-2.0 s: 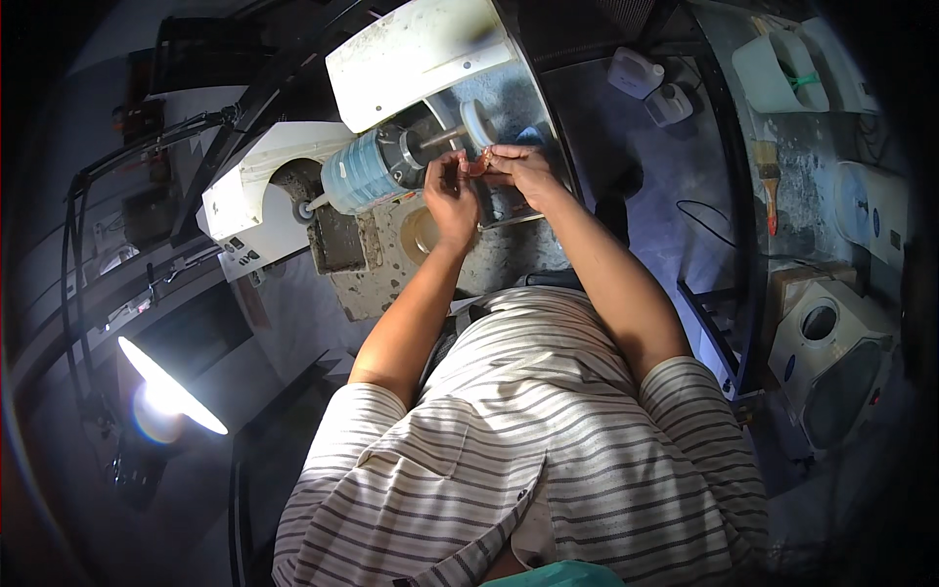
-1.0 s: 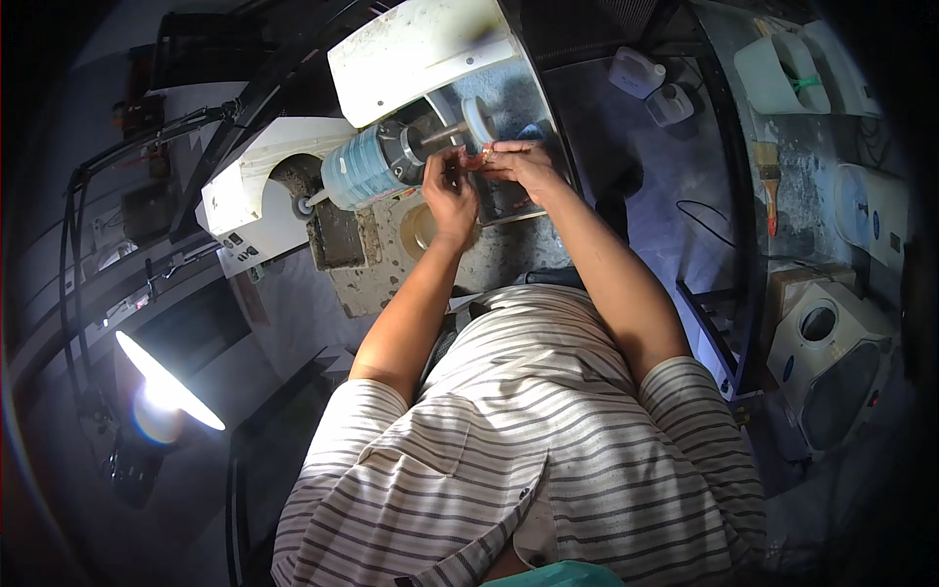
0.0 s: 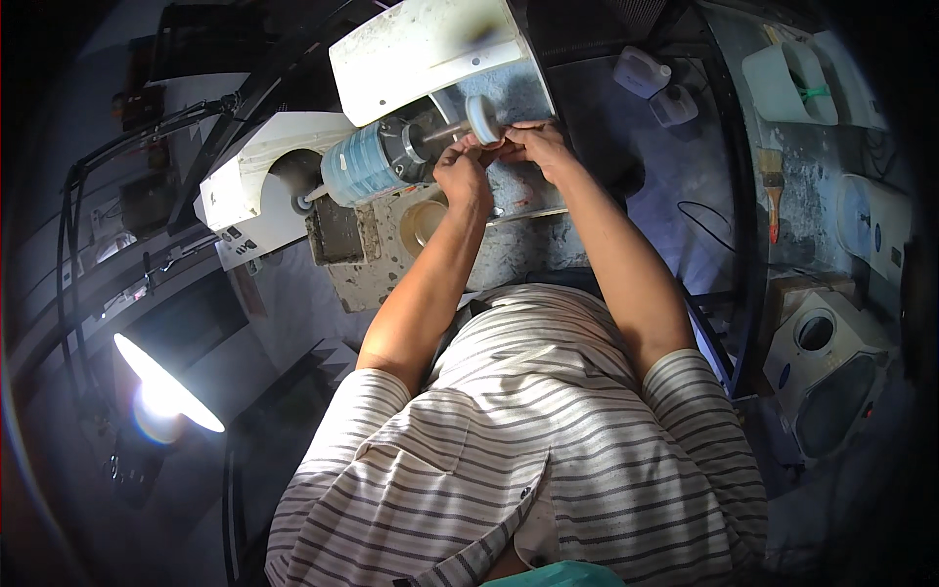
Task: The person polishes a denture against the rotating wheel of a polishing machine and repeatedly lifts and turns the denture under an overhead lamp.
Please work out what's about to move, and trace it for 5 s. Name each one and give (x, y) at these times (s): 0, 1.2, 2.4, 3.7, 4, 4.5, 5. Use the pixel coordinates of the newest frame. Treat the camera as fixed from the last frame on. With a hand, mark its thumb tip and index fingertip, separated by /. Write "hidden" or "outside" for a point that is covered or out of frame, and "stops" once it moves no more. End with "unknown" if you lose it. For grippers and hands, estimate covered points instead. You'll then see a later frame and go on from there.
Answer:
left hand: (474, 137)/(479, 134) (469, 159)/(466, 155) (470, 163)/(473, 159) (468, 162)/(472, 159) (467, 153)/(467, 150) (467, 160)/(472, 149) (472, 153)/(476, 149)
right hand: (505, 129)/(498, 132) (494, 151)/(487, 148) (496, 147)/(492, 146) (496, 153)/(493, 148) (495, 151)/(491, 146) (497, 146)/(491, 145) (508, 133)/(507, 131)

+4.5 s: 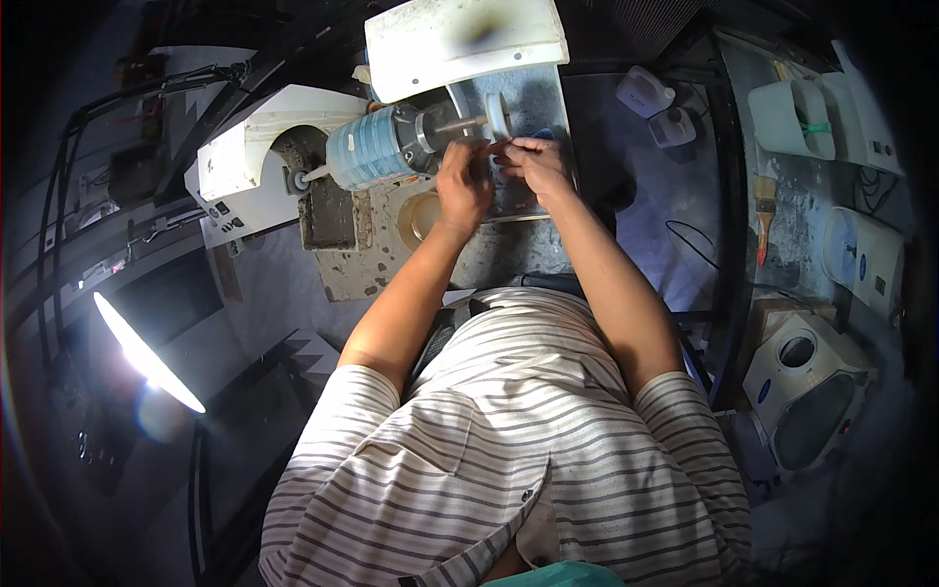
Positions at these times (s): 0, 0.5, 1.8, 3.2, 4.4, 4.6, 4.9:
pink denture with white teeth: (496, 148) (503, 145) (497, 149) (452, 197) (462, 231) (490, 206) (520, 173)
left hand: (477, 156)/(485, 145) (482, 150)/(486, 146) (478, 164)/(489, 148) (426, 191)/(425, 188) (439, 216)/(439, 208) (469, 194)/(470, 184) (499, 161)/(503, 157)
right hand: (506, 146)/(500, 144) (520, 135)/(518, 133) (511, 147)/(507, 143) (477, 195)/(466, 181) (487, 221)/(476, 208) (510, 191)/(506, 184) (528, 162)/(530, 158)

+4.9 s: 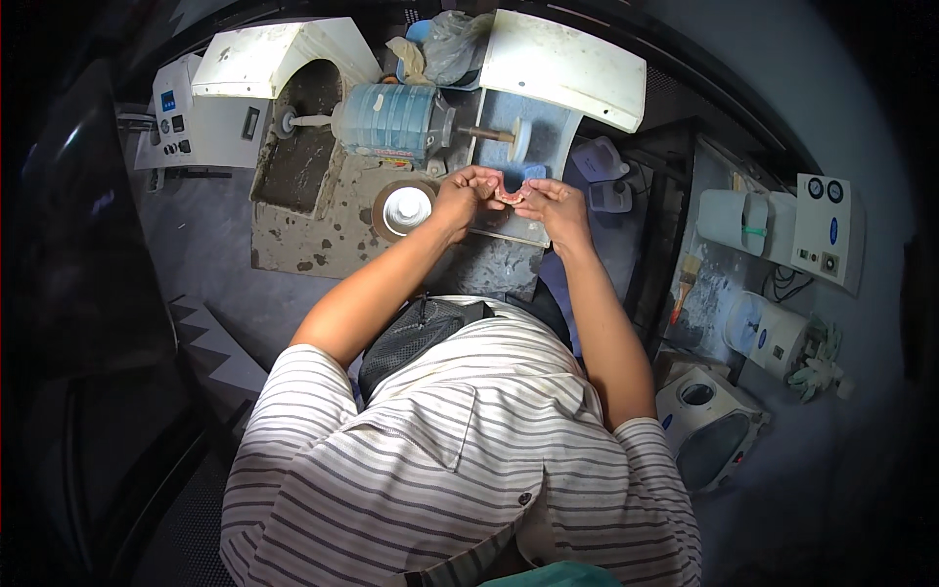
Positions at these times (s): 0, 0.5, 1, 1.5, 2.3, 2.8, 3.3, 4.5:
pink denture with white teeth: (511, 195) (513, 173) (514, 175) (517, 175) (510, 172) (509, 171) (509, 170) (492, 169)
left hand: (495, 178)/(500, 176) (501, 159)/(504, 158) (501, 155)/(502, 154) (502, 160)/(508, 158) (495, 154)/(501, 154) (499, 153)/(500, 154) (498, 152)/(500, 153) (480, 152)/(476, 153)
right hand: (524, 188)/(523, 185) (535, 157)/(533, 158) (531, 159)/(535, 159) (535, 158)/(537, 158) (531, 160)/(536, 159) (529, 157)/(535, 157) (532, 159)/(536, 155) (505, 164)/(512, 165)

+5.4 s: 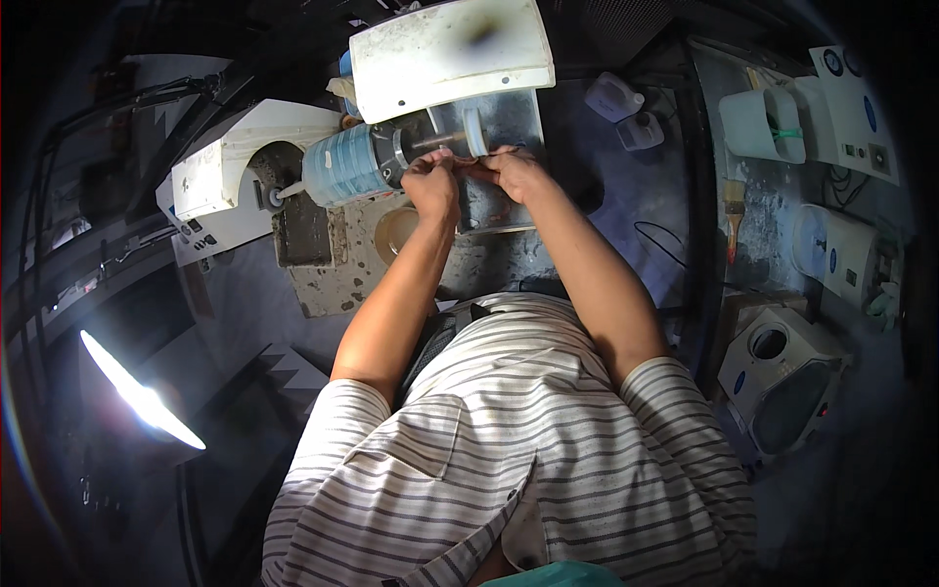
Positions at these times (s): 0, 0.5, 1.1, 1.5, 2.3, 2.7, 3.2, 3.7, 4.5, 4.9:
pink denture with white teeth: (467, 163) (468, 160) (467, 184) (487, 173) (483, 185) (487, 183) (469, 186) (478, 185) (493, 172) (493, 159)
blue polishing compound block: (509, 169) (509, 169) (509, 169) (509, 169) (524, 142) (502, 153) (484, 154) (495, 157) (516, 149) (516, 149)
left hand: (448, 152)/(448, 153) (448, 146)/(450, 150) (447, 185)/(448, 182) (476, 176)/(476, 172) (468, 169)/(476, 174) (477, 166)/(487, 173) (460, 165)/(468, 171) (470, 165)/(478, 174) (476, 163)/(481, 164) (487, 156)/(489, 154)
right hand: (481, 156)/(474, 155) (482, 151)/(474, 150) (475, 191)/(469, 187) (496, 185)/(498, 179) (523, 160)/(530, 137) (498, 162)/(517, 146) (485, 158)/(494, 160) (494, 157)/(510, 156) (506, 173)/(508, 156) (505, 155)/(500, 159)

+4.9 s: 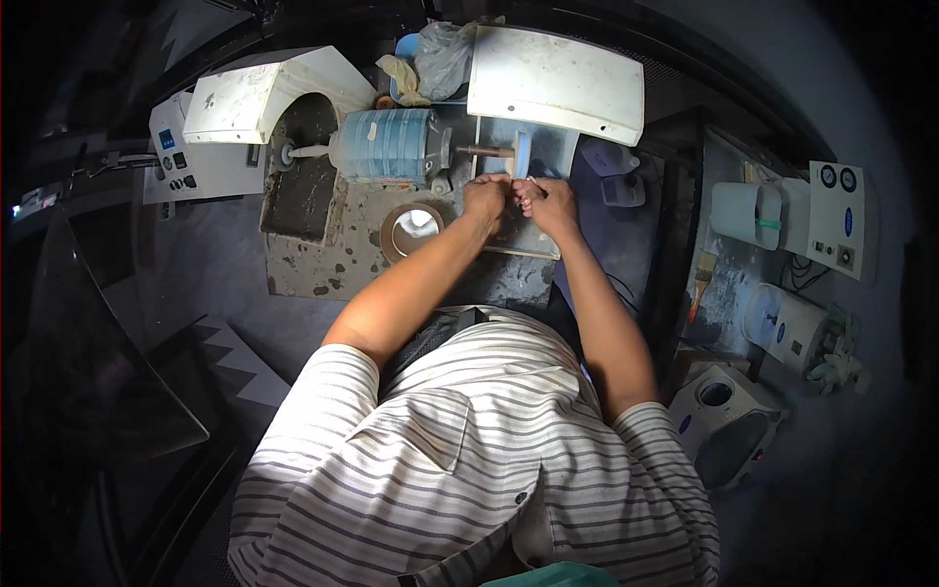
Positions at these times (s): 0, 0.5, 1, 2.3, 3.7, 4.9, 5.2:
right hand: (527, 183)/(519, 185) (520, 184)/(512, 187) (519, 184)/(511, 186) (524, 189)/(517, 182) (513, 200)/(512, 184) (531, 191)/(533, 179) (532, 186)/(531, 177)

